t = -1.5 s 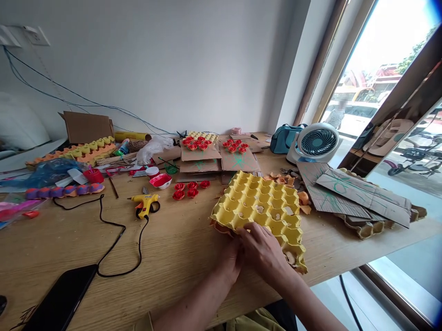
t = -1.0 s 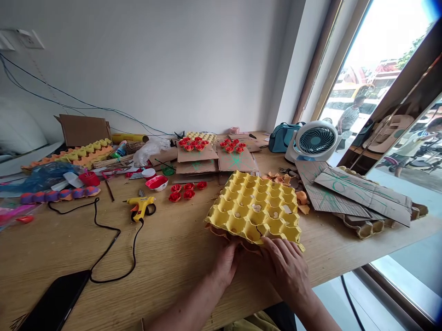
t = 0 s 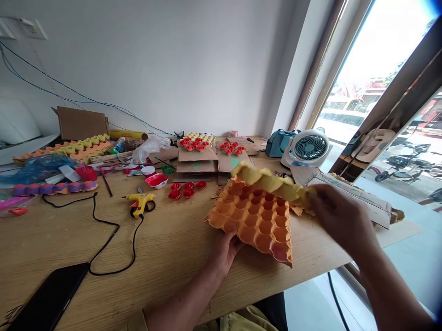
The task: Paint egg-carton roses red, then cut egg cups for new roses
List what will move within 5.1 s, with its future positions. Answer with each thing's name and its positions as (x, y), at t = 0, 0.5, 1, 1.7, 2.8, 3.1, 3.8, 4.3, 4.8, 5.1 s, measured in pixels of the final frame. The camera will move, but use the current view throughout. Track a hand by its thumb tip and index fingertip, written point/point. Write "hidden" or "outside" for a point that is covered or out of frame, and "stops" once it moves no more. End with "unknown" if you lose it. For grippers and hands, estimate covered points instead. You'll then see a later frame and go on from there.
yellow egg tray: (269, 184) (256, 205) (257, 186) (363, 139) (320, 188) stops
orange egg tray: (253, 217) (246, 238) (252, 220) (250, 212) (241, 194) (238, 192) (212, 171) (217, 175) (210, 174) (215, 174)
left hand: (238, 227)/(233, 220) (239, 230)/(235, 224) (239, 232)/(234, 225) (237, 230)/(233, 220) (227, 218)/(220, 204) (220, 215)/(216, 203) (232, 223)/(227, 213) (233, 226)/(229, 215) (238, 228)/(233, 215) (228, 224)/(226, 213)
right hand: (307, 198)/(306, 198) (273, 239)/(268, 229) (297, 201)/(291, 198) (410, 150)/(414, 142) (280, 210)/(274, 206) (265, 214)/(260, 213) (237, 201)/(233, 195) (238, 204)/(235, 199) stops

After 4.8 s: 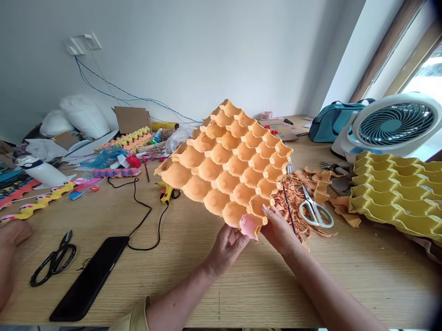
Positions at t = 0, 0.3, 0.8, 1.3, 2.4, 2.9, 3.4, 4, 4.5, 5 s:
orange egg tray: (227, 165) (232, 166) (238, 172) (234, 159) (275, 186) (275, 187) (347, 170) (272, 181) (196, 126) (198, 119)
left hand: (255, 237)/(251, 218) (244, 228)/(243, 213) (235, 220)/(238, 205) (239, 222)/(238, 218) (218, 211)/(230, 197) (224, 213)/(236, 200) (221, 208)/(226, 203) (205, 195)/(224, 194) (160, 177)/(163, 167) (152, 166)/(154, 154)
right hand: (261, 205)/(254, 197) (263, 204)/(255, 194) (263, 204)/(261, 199) (272, 199)/(258, 189) (331, 188)/(309, 176) (331, 188)/(316, 181) (408, 210)/(390, 218) (341, 189)/(322, 177) (261, 219)/(251, 211) (164, 302)/(152, 310)

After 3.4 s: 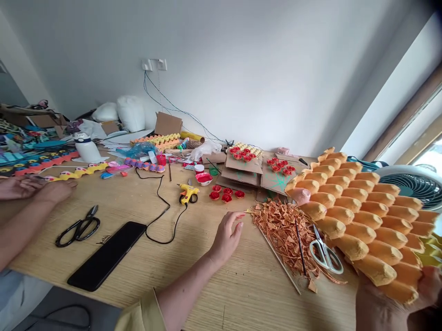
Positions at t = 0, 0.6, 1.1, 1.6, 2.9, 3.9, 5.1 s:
orange egg tray: (363, 219) (295, 209) (243, 149) (249, 145) (206, 164) (207, 166) (236, 178)
thin wooden stick: (279, 259) (279, 259) (279, 259) (279, 259) (204, 258) (244, 220) (255, 227)
left hand: (241, 222)/(246, 219) (232, 205)/(246, 210) (203, 180)/(207, 173) (203, 170)/(207, 161) (177, 193)/(179, 183) (181, 198)/(180, 184) (203, 201)/(202, 186)
right hand: (422, 270)/(404, 278) (358, 233)/(341, 218) (281, 241)/(271, 232) (178, 296)/(167, 300) (224, 285)/(218, 286) (245, 242)/(238, 239) (266, 244)/(261, 241)

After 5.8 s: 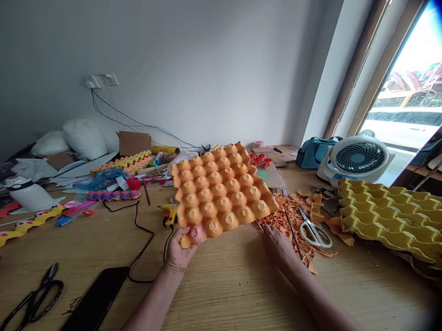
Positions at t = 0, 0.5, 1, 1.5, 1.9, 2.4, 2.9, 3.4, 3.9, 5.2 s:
orange egg tray: (220, 191) (223, 194) (235, 199) (231, 203) (229, 204) (229, 205) (229, 204) (232, 204) (232, 208) (239, 214)
thin wooden stick: (260, 227) (269, 250) (269, 250) (269, 250) (269, 250) (269, 250) (269, 250) (269, 250) hidden hidden
left hand: (190, 226)/(188, 212) (197, 230)/(196, 215) (207, 235)/(209, 223) (203, 223)/(200, 217) (201, 220)/(201, 215) (198, 221)/(198, 211) (199, 221)/(199, 211) (198, 220)/(199, 212) (198, 222)/(200, 213) (210, 227)/(212, 221)
right hand: (266, 233)/(262, 236) (271, 200)/(261, 198) (273, 206)/(276, 216) (272, 207)/(272, 216) (272, 206)/(273, 219) (273, 205)/(268, 214) (276, 203)/(270, 212) (281, 205)/(271, 212) (283, 204)/(277, 208) (282, 205)/(278, 209)

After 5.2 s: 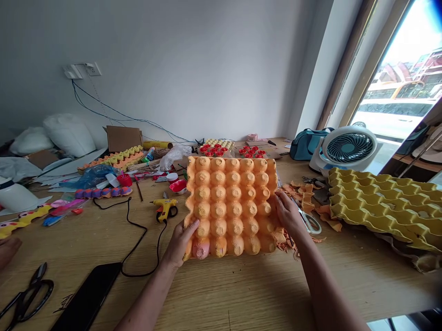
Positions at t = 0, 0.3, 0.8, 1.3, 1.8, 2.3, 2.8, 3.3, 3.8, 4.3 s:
orange egg tray: (231, 206) (236, 209) (235, 208) (240, 208) (236, 201) (233, 197) (233, 199) (233, 196) (234, 207) (241, 213)
left hand: (201, 219)/(204, 213) (206, 224)/(209, 218) (204, 222)/(208, 217) (210, 227)/(213, 219) (201, 223)/(206, 217) (198, 220)/(202, 214) (203, 223)/(208, 217) (197, 221)/(204, 214) (196, 218)/(204, 212) (205, 224)/(210, 218)
right hand: (273, 195)/(270, 199) (280, 191)/(278, 204) (279, 191)/(278, 204) (282, 188)/(286, 205) (281, 183)/(284, 199) (272, 178)/(276, 191) unknown

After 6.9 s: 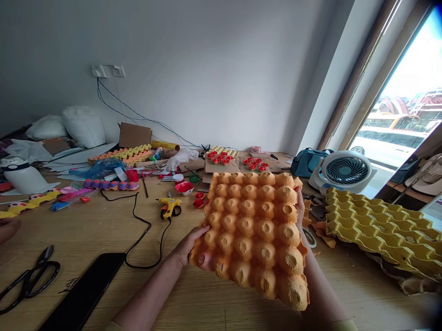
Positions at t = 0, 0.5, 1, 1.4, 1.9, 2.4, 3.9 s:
orange egg tray: (251, 230) (254, 227) (243, 223) (245, 227) (250, 230) (252, 231) (232, 240)
left hand: (213, 227)/(219, 225) (213, 229)/(221, 227) (209, 225)/(213, 220) (209, 226)/(213, 223) (212, 227)/(217, 227) (214, 230)/(219, 226) (199, 227)/(207, 224)

